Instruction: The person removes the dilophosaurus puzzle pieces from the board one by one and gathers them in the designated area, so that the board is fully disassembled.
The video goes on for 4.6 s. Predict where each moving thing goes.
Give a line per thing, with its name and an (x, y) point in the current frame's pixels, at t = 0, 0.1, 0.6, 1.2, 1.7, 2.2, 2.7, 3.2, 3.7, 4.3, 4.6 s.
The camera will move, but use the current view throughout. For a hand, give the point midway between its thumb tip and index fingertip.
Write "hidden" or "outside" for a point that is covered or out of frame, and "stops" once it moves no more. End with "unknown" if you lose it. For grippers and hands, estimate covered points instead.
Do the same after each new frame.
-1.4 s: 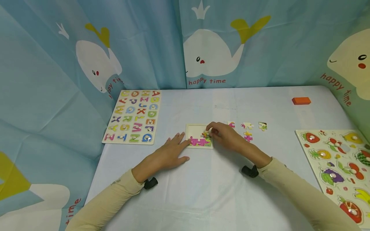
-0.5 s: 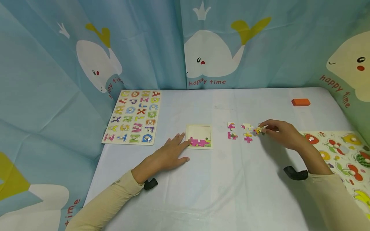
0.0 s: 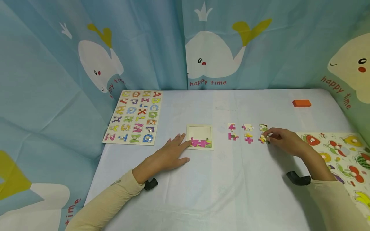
pink and green corner puzzle piece: (193, 142) (193, 142) (193, 142) (193, 142) (193, 142) (193, 142) (193, 142) (193, 142) (195, 142) (221, 133) (233, 141)
right hand: (272, 138) (272, 138) (272, 139) (248, 131) (208, 139) (200, 143) (200, 142) (201, 141) (204, 140) (230, 132) (243, 139)

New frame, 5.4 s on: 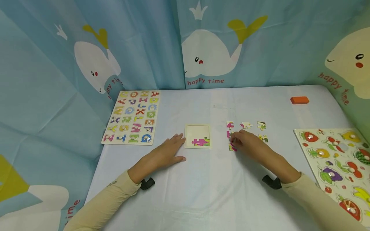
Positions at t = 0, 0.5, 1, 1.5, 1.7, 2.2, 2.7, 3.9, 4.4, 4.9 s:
mostly pink edge puzzle piece: (199, 142) (199, 142) (199, 142) (198, 142) (198, 142) (197, 141) (198, 142) (249, 138) (247, 147) (247, 147)
right hand: (240, 144) (232, 138) (211, 140) (208, 143) (208, 143) (208, 143) (208, 142) (259, 140) (257, 147) (256, 147)

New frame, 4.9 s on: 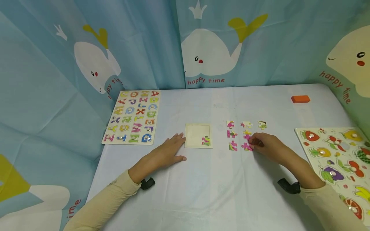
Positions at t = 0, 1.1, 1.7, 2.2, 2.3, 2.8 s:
right hand: (257, 147) (213, 139) stops

